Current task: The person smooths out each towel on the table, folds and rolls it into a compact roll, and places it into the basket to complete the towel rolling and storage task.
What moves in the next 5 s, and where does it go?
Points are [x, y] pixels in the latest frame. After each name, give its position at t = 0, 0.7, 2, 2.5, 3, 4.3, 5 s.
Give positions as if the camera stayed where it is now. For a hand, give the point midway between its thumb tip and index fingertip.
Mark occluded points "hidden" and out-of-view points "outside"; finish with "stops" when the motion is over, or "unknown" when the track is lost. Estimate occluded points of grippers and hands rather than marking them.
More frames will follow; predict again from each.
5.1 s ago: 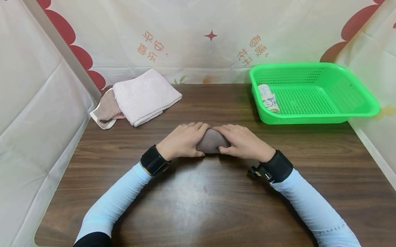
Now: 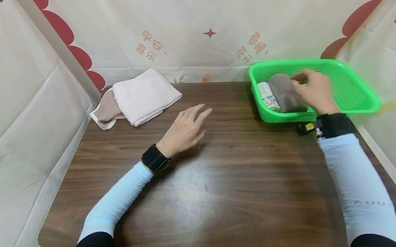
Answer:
pale pink towel: [146, 97] [146, 97] [148, 96] [160, 87] [205, 133] [210, 144] [203, 140]
left hand: [213, 120] [199, 123] [147, 89] [160, 57] [216, 101] [219, 128] [194, 105]

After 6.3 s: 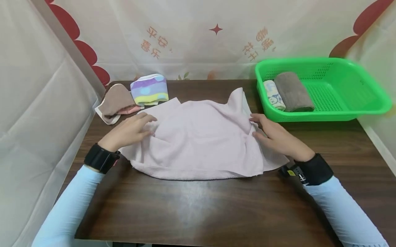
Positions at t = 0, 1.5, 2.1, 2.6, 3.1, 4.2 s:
pale pink towel: [202, 139] [218, 164] [218, 165] [218, 166] [217, 166] [219, 169]
left hand: [161, 130] [155, 140] [153, 141] [149, 132] [149, 121] [138, 125]
right hand: [258, 127] [304, 155] [304, 132] [314, 132] [313, 131] [333, 126]

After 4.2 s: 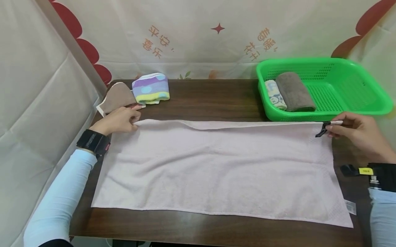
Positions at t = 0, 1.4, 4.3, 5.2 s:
pale pink towel: [220, 168] [221, 139] [265, 146] [208, 144]
left hand: [140, 124] [121, 120] [183, 143] [181, 139]
right hand: [334, 126] [358, 114] unknown

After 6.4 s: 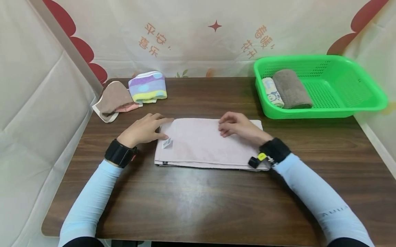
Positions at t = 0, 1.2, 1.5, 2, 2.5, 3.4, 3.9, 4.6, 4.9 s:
pale pink towel: [210, 143] [215, 134] [215, 121] [211, 115] [212, 115] [211, 113] stops
left hand: [176, 129] [181, 121] [195, 93] [197, 84] [209, 123] [206, 143] [206, 138] [205, 139] [208, 134]
right hand: [225, 126] [238, 134] [235, 133] [231, 127] [229, 150] [231, 144] [231, 139] [233, 141] [232, 133]

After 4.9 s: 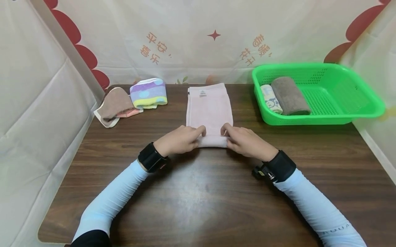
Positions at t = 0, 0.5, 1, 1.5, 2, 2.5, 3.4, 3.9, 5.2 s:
pale pink towel: [210, 117] [210, 117] [210, 116] [210, 117] [209, 117] [211, 118] [210, 120] [211, 121] [211, 125]
right hand: [231, 138] [232, 143] [233, 141] [231, 136] [231, 136] [231, 134] [225, 135] [225, 132] [225, 129]

